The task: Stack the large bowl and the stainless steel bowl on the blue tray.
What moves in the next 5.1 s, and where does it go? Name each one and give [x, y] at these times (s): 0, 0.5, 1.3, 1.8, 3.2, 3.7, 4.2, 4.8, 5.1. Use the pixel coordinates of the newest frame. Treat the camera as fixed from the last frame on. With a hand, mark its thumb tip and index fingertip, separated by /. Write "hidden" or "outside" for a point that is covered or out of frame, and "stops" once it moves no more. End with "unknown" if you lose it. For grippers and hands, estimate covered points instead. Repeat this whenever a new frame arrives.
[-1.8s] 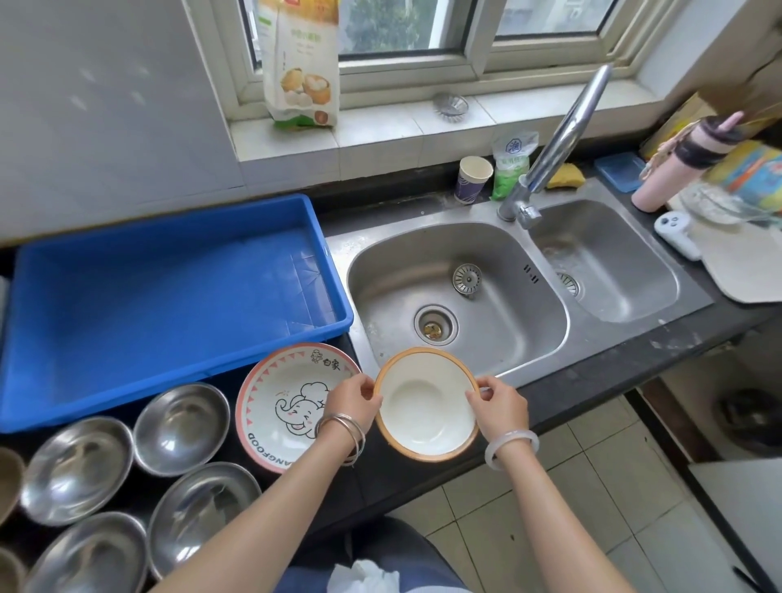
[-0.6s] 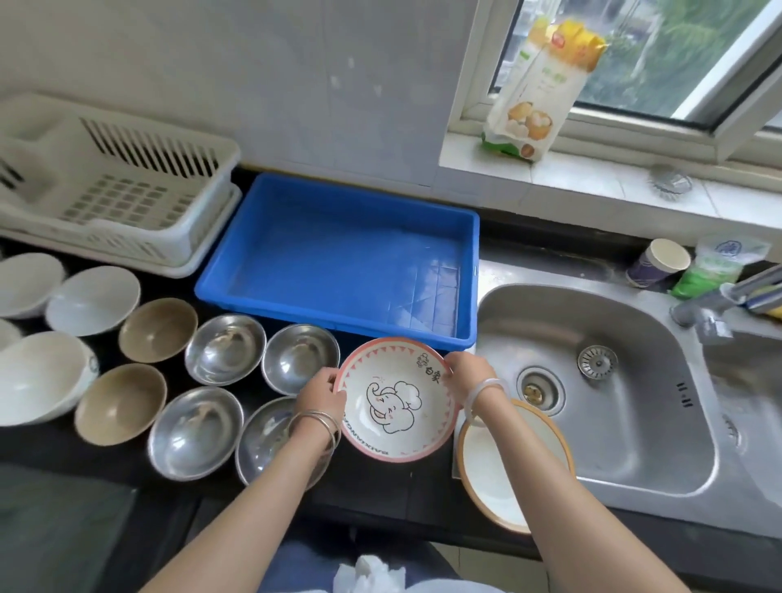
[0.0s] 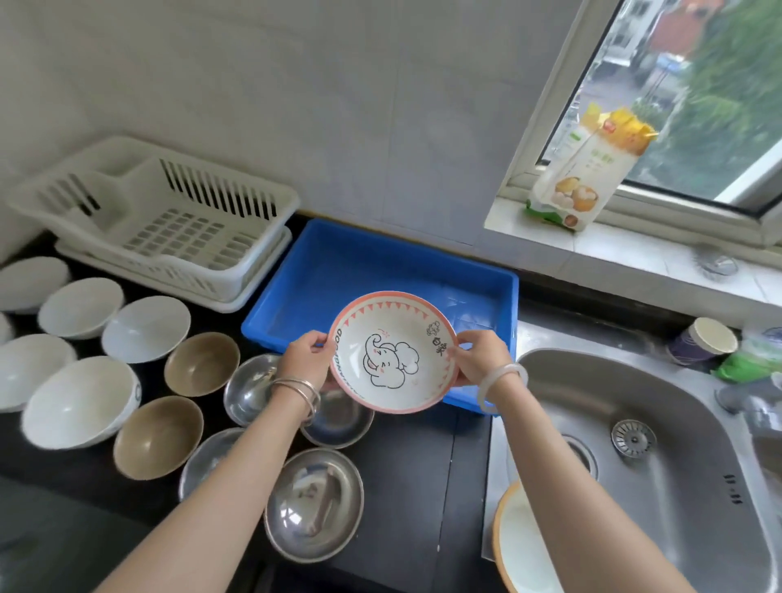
pink-rimmed elephant bowl: [393, 352] [345, 284] [337, 280] [334, 260] [334, 285] stops
large orange-rimmed bowl: [525, 544] hidden hidden hidden [543, 552] [512, 456] [379, 300] [341, 256] [339, 261]
left hand: [333, 341]/[336, 344] [310, 297]/[316, 287] [309, 308]/[310, 298] [310, 291]/[313, 288] [512, 502]/[521, 489] [479, 411]/[474, 409] [332, 295]/[334, 289] [303, 262]/[307, 253] [303, 266]/[307, 259]
right hand: [453, 350]/[442, 347] [398, 302]/[397, 299] [376, 306]/[383, 295] [368, 287]/[378, 280] [601, 545]/[598, 543] [571, 452]/[567, 457] [426, 295]/[422, 306] [379, 253]/[377, 256] [377, 258]/[372, 260]

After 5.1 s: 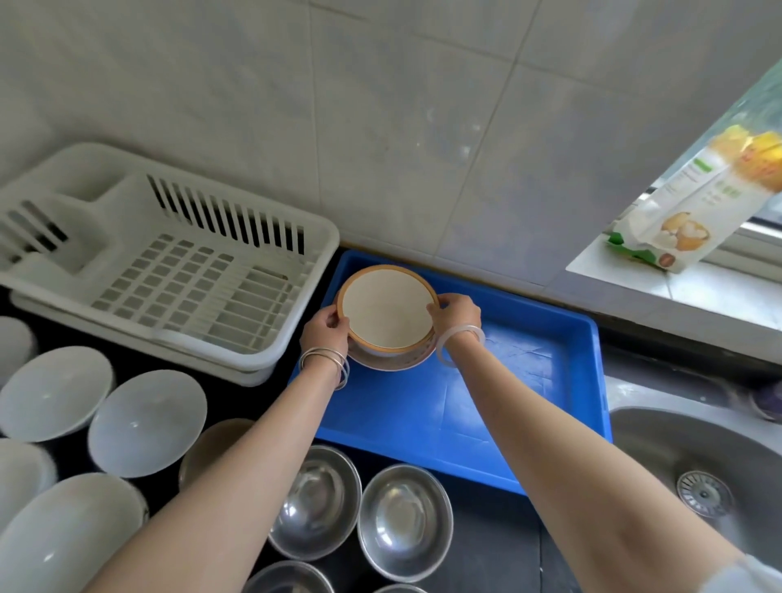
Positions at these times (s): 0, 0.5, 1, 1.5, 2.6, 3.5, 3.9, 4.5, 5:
stainless steel bowl: [404, 522] [404, 522] [404, 522] [407, 523] [445, 572] [453, 506] [489, 409] [487, 363] [483, 331]
stainless steel bowl: [401, 589] [401, 589] [401, 589] outside [400, 582] [450, 561] [485, 452] [484, 399] [481, 365]
left hand: [344, 320]/[346, 307] [349, 329]/[344, 313] [362, 482]/[361, 470] outside/[377, 587] [380, 553]/[378, 531] [402, 496]/[396, 475] [450, 408]/[445, 396] [460, 370]/[452, 359] [459, 348]/[456, 341]
right hand: [436, 308]/[427, 309] [437, 313]/[433, 307] [470, 418]/[456, 413] [444, 520]/[443, 531] [491, 562]/[486, 569] [494, 499]/[490, 495] [526, 403]/[521, 397] [516, 374]/[511, 369] [510, 349]/[508, 345]

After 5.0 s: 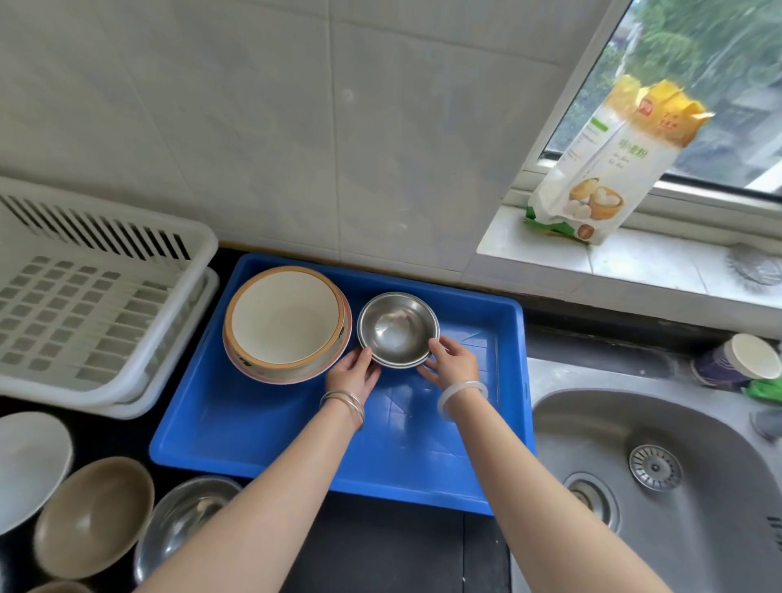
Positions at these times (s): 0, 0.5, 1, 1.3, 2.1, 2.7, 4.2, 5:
stainless steel bowl: [397, 328] [394, 350] stops
stainless steel bowl: [183, 520] [183, 520] [183, 520] [183, 520] [208, 535] [286, 561] [399, 380] [398, 353]
stainless steel bowl: outside outside outside outside outside outside [392, 341] [396, 320]
left hand: [369, 349]/[371, 341] [368, 354]/[370, 351] [272, 500]/[276, 476] outside/[158, 578] outside outside/[160, 577] [355, 349]/[359, 339] [374, 337]/[357, 311]
right hand: [430, 343]/[431, 338] [434, 345]/[428, 342] [361, 450]/[344, 462] [271, 544]/[264, 540] [250, 540]/[251, 542] [287, 560]/[278, 556] [438, 337]/[431, 334] [433, 323]/[430, 313]

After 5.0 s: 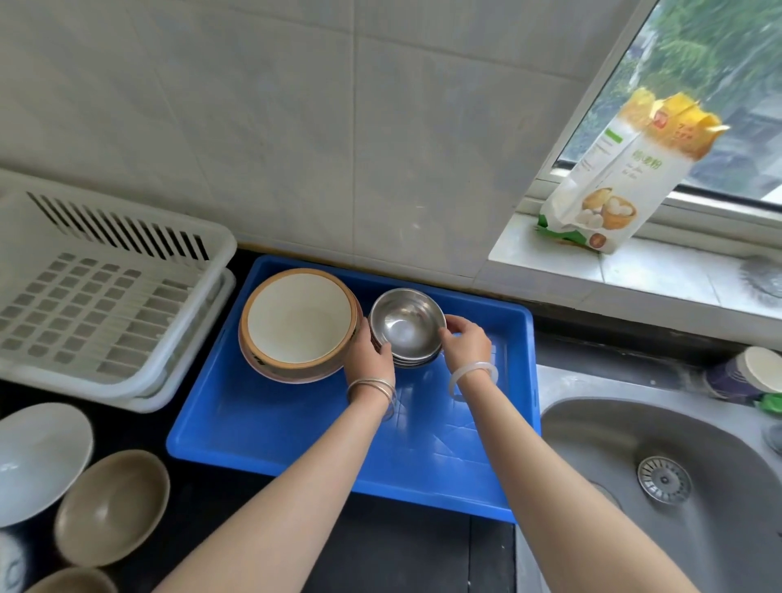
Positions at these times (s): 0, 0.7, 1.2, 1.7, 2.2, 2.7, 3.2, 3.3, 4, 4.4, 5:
small brown bowl: [112, 506] [112, 506] [112, 506] [122, 502] outside outside [200, 499] [268, 463] [479, 388] [479, 357] [480, 341]
small brown bowl: [71, 581] [71, 581] [71, 581] outside outside outside [230, 536] [288, 501] hidden hidden hidden
left hand: [385, 339]/[369, 314] [311, 413]/[316, 395] outside outside outside outside [150, 528]/[139, 517] [223, 489]/[216, 477] [451, 400]/[448, 382] [457, 376]/[458, 359] [461, 364]/[459, 349]
right hand: [443, 328]/[440, 318] [397, 383]/[381, 383] [187, 504]/[198, 482] [179, 493]/[175, 481] [121, 582]/[115, 578] [129, 591]/[137, 556] [259, 473]/[254, 453] [321, 449]/[315, 435] [498, 419]/[501, 404] [491, 391]/[493, 376] [496, 369]/[495, 358]

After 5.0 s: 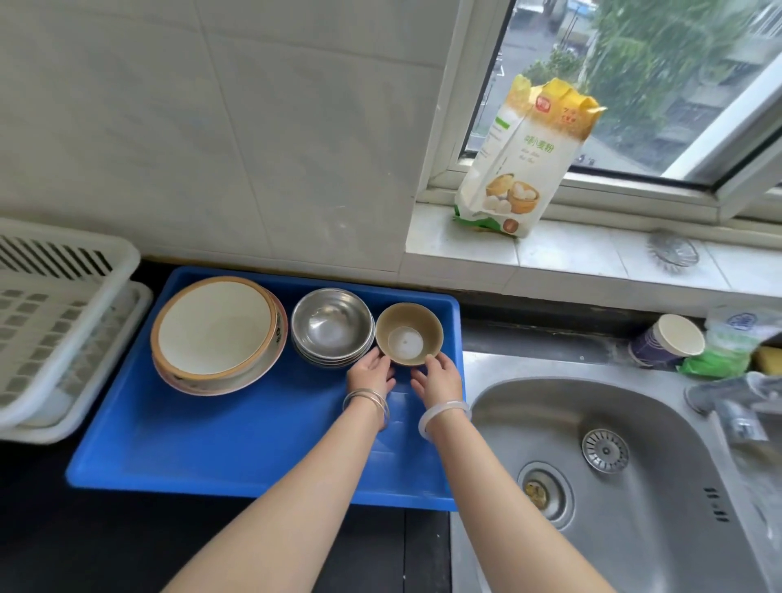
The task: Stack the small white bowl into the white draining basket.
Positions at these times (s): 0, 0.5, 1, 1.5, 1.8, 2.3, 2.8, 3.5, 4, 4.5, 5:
left hand: [389, 358]/[389, 344] [261, 404]/[271, 391] outside outside outside outside outside outside outside outside outside
right hand: [425, 360]/[427, 350] [355, 393]/[338, 393] [9, 495]/[18, 489] outside outside outside outside outside outside outside outside

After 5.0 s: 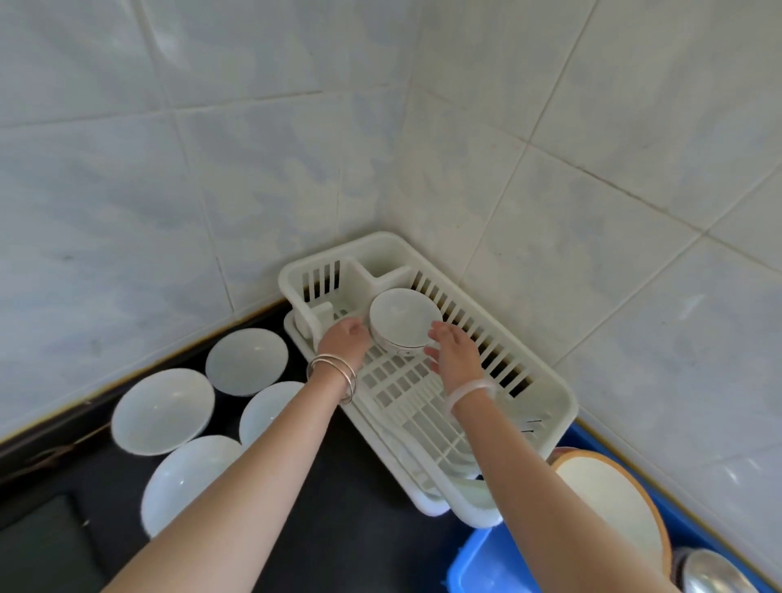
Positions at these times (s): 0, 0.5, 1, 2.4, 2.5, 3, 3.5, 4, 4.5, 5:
small white bowl: [186, 481] [186, 481] [205, 487] [227, 514] [254, 491] [445, 412] [471, 421] stops
small white bowl: [266, 410] [266, 410] [285, 424] [224, 460] [250, 437] [448, 369] [477, 385] stops
left hand: [362, 328]/[364, 317] [194, 509]/[187, 478] [163, 531]/[154, 494] [177, 482]/[178, 451] [204, 451]/[199, 427] [412, 378]/[420, 354] [445, 394]/[448, 377] [449, 395]/[451, 377] [433, 375]/[439, 379] [179, 438]/[165, 422]
right hand: [439, 327]/[429, 323] [311, 445]/[323, 429] [315, 442]/[308, 439] [262, 462]/[267, 431] [293, 429]/[291, 413] [488, 333]/[482, 376] [505, 348]/[505, 369] [514, 366]/[517, 385] [503, 352]/[489, 358] [277, 382]/[274, 392]

